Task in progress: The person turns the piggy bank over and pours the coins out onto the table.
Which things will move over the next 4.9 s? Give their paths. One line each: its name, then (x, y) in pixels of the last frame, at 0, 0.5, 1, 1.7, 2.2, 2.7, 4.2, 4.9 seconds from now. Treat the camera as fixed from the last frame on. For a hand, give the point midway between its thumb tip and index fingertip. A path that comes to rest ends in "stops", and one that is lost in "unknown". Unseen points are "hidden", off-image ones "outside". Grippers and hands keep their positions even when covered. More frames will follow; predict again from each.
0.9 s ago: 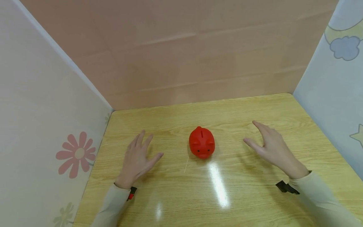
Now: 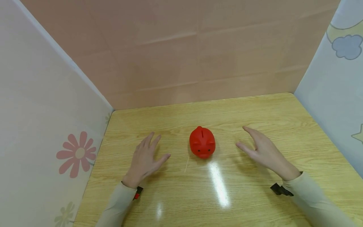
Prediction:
left hand: (166, 147) (169, 147) (175, 147) (185, 149) (191, 147) (196, 143) (193, 141) (199, 142)
right hand: (245, 136) (240, 140) (236, 142) (227, 145) (222, 146) (217, 145) (206, 147) (210, 142)

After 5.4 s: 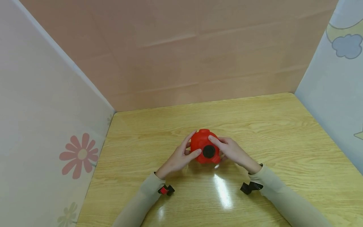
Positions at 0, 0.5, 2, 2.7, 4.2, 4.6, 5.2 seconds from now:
red piggy bank: (205, 146) (201, 144) (198, 140) (198, 140) (200, 145) stops
black round plug: (209, 151) (202, 145) (202, 143) (203, 144) (203, 151) (202, 151) (202, 148)
left hand: (202, 141) (196, 136) (194, 135) (195, 136) stops
right hand: (213, 142) (210, 144) (206, 147) (206, 149) (209, 157) (211, 157) (207, 152)

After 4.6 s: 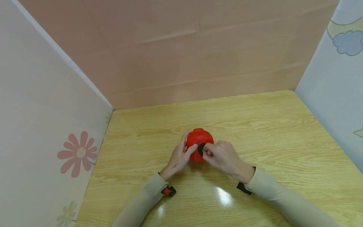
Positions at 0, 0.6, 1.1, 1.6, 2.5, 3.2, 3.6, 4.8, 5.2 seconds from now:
black round plug: (202, 149) (202, 146) (202, 146) (203, 146) (213, 137) (231, 130) (238, 130) (245, 129) (246, 130)
right hand: (211, 155) (207, 151) (207, 151) (208, 150) (218, 140) (236, 132) (244, 131) (252, 130) (246, 129)

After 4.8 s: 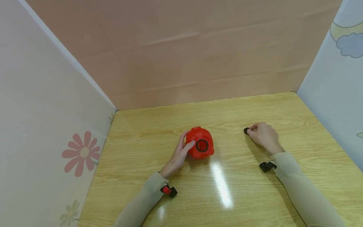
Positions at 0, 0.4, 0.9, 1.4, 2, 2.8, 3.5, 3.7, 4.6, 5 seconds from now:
red piggy bank: (200, 143) (199, 143) (199, 143) (199, 142) (203, 134) (200, 140) (206, 145) (208, 141) (206, 138) (207, 138)
left hand: (195, 137) (195, 136) (194, 137) (196, 138) (196, 137) (195, 135) (201, 143) (201, 140) stops
right hand: (254, 131) (248, 130) (224, 141) (213, 140) (212, 138) (209, 141) (208, 139) (210, 134) stops

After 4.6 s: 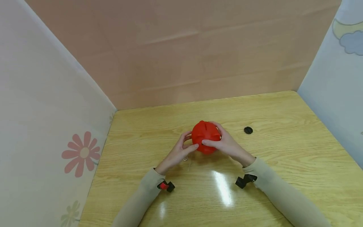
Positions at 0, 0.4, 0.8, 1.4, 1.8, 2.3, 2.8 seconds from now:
red piggy bank: (206, 137) (207, 137) (205, 139) (205, 138) (211, 132) (207, 136) hidden

